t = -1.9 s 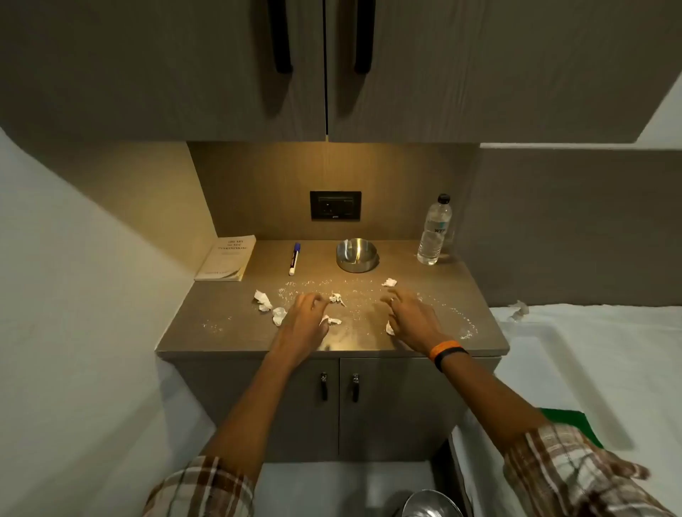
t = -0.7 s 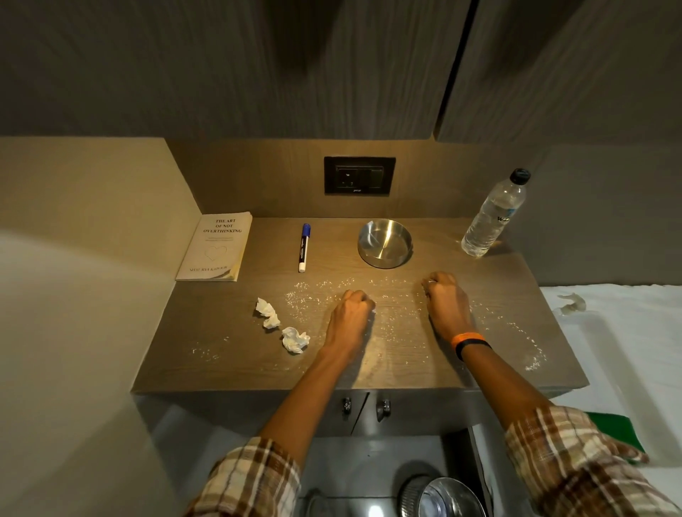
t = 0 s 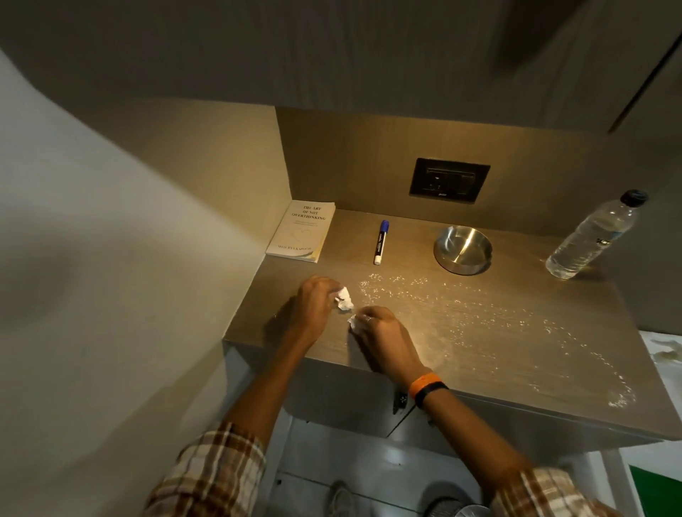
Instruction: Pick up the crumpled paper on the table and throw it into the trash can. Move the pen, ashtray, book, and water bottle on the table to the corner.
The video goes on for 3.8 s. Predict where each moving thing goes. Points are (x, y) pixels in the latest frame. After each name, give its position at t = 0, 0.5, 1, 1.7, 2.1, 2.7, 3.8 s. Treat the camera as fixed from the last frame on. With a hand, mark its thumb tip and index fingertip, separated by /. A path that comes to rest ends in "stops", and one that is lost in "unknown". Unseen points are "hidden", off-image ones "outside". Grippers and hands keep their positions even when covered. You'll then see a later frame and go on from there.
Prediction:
long crumpled white paper: (342, 298) (361, 307) (484, 470) outside hidden hidden hidden
crumpled white paper ball: (356, 322) (376, 320) (502, 464) outside hidden hidden hidden
marker pen with blue cap: (380, 242) (380, 242) (380, 242) (380, 242) (380, 242) (380, 242) (351, 214)
round steel ashtray: (462, 249) (462, 249) (462, 249) (462, 249) (462, 249) (462, 249) (413, 237)
left hand: (338, 295)/(341, 286) (356, 309)/(361, 304) (488, 471)/(492, 463) outside outside (462, 399)/(453, 353) (342, 231)/(340, 230)
right hand: (358, 326)/(358, 316) (386, 333)/(383, 318) (524, 488)/(517, 473) outside outside (478, 402)/(507, 364) (422, 246)/(426, 243)

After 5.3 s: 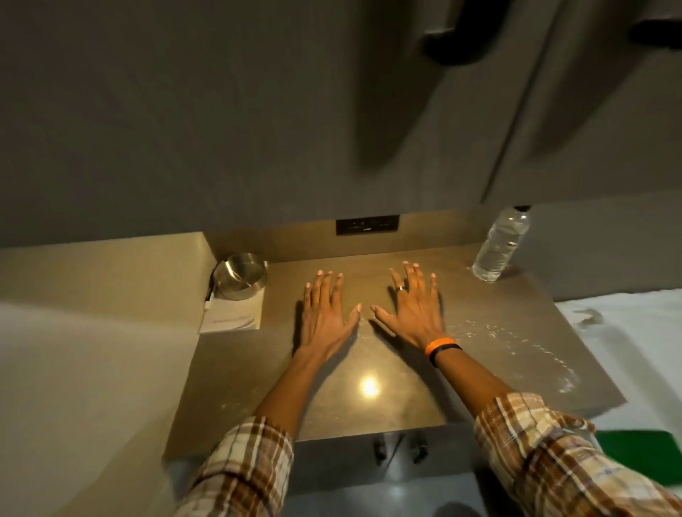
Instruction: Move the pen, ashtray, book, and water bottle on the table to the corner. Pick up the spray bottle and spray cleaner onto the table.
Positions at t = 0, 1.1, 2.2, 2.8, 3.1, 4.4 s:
water bottle with black cap: (502, 243) (394, 251) (277, 256) stops
clear spray bottle: (584, 324) (584, 324) (584, 324) (584, 324) hidden (645, 328)
left hand: (359, 304)/(337, 272) (382, 256)/(375, 232) (279, 289)/(268, 271) (480, 347)/(451, 303) (602, 357)/(555, 311) (573, 332)/(543, 300)
right hand: (373, 305)/(395, 270) (387, 261)/(396, 234) (309, 289)/(315, 253) (479, 346)/(504, 308) (593, 353)/(614, 323) (676, 309)/(658, 304)

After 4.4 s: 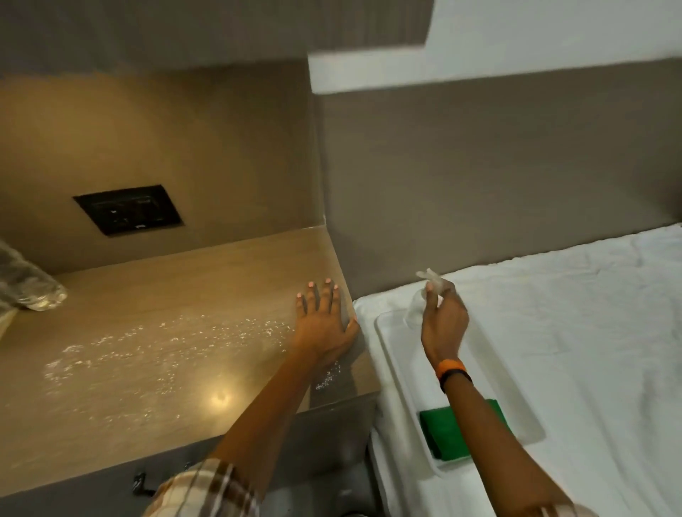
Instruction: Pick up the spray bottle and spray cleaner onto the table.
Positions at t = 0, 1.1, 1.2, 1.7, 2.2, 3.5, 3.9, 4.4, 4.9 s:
clear spray bottle: (424, 304) (40, 451) (37, 427) outside (105, 370) (209, 456) (309, 417) (370, 359) (388, 429)
left hand: (353, 318)/(333, 287) outside outside outside outside (28, 439)/(26, 393) (148, 424)/(141, 383) (241, 391)/(226, 353) (296, 365)/(284, 325)
right hand: (434, 282)/(425, 279) outside outside outside (68, 290)/(73, 321) (161, 371)/(165, 406) (266, 326)/(270, 364) (328, 284)/(334, 318) (366, 336)/(364, 355)

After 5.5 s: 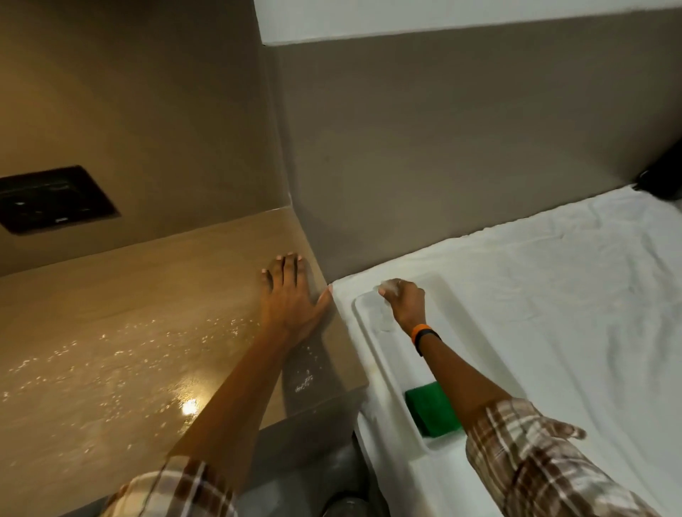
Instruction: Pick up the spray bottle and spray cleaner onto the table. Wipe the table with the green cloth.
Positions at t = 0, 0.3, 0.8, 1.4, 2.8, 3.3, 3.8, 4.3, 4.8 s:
folded green cloth: (439, 408) (439, 408) (439, 408) (451, 402) (285, 368) (286, 354) (264, 265) (244, 318) (206, 364)
left hand: (327, 285)/(298, 258) (326, 284)/(297, 255) (396, 297)/(365, 260) (434, 397)/(425, 368) (228, 372)/(240, 329) (170, 307)/(158, 278) (169, 302)/(156, 270) (170, 302)/(158, 269) (169, 307)/(157, 278)
right hand: (382, 288)/(384, 300) (381, 289)/(382, 290) (401, 317)/(419, 291) (466, 386)/(480, 369) (310, 305)/(321, 298) (249, 340)/(302, 319) (240, 257)/(276, 228) (230, 339)/(215, 291) (187, 358)/(208, 308)

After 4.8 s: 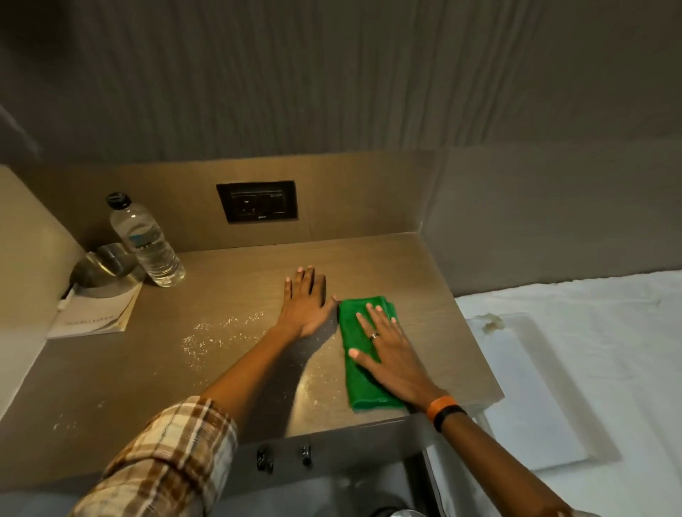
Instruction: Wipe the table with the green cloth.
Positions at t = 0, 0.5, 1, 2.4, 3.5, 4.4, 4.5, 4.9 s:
folded green cloth: (373, 352) (354, 300) (333, 310) (291, 331) (181, 384) (160, 425) (166, 422) (165, 391)
left hand: (338, 300)/(324, 275) (374, 298)/(359, 268) (357, 315)/(327, 287) (84, 353)/(65, 330) (86, 354)/(71, 327) (193, 399)/(183, 359) (201, 395)/(189, 355) (177, 367)/(163, 336)
right hand: (360, 344)/(371, 307) (416, 332)/(422, 309) (400, 335)/(421, 306) (275, 320)/(294, 291) (177, 395)/(165, 359) (257, 362)/(275, 335) stops

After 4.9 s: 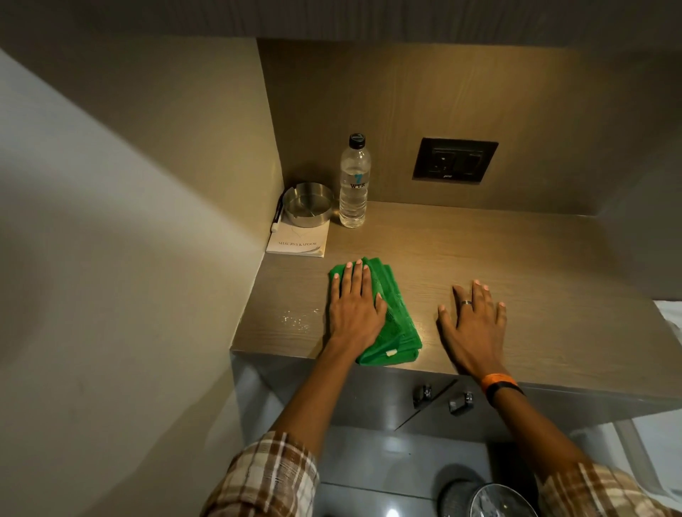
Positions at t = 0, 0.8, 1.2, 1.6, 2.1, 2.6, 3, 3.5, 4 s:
folded green cloth: (374, 311) (299, 320) (311, 339) (305, 344) (430, 369) outside outside outside outside
left hand: (376, 295)/(362, 267) (286, 307)/(267, 285) (307, 335)/(271, 331) (283, 333)/(278, 330) (414, 360)/(400, 343) (641, 381)/(637, 369) outside (674, 460)/(676, 446) outside
right hand: (444, 307)/(459, 288) (445, 307)/(460, 289) (424, 320)/(426, 304) (325, 365)/(325, 340) (469, 384)/(458, 361) outside outside outside outside

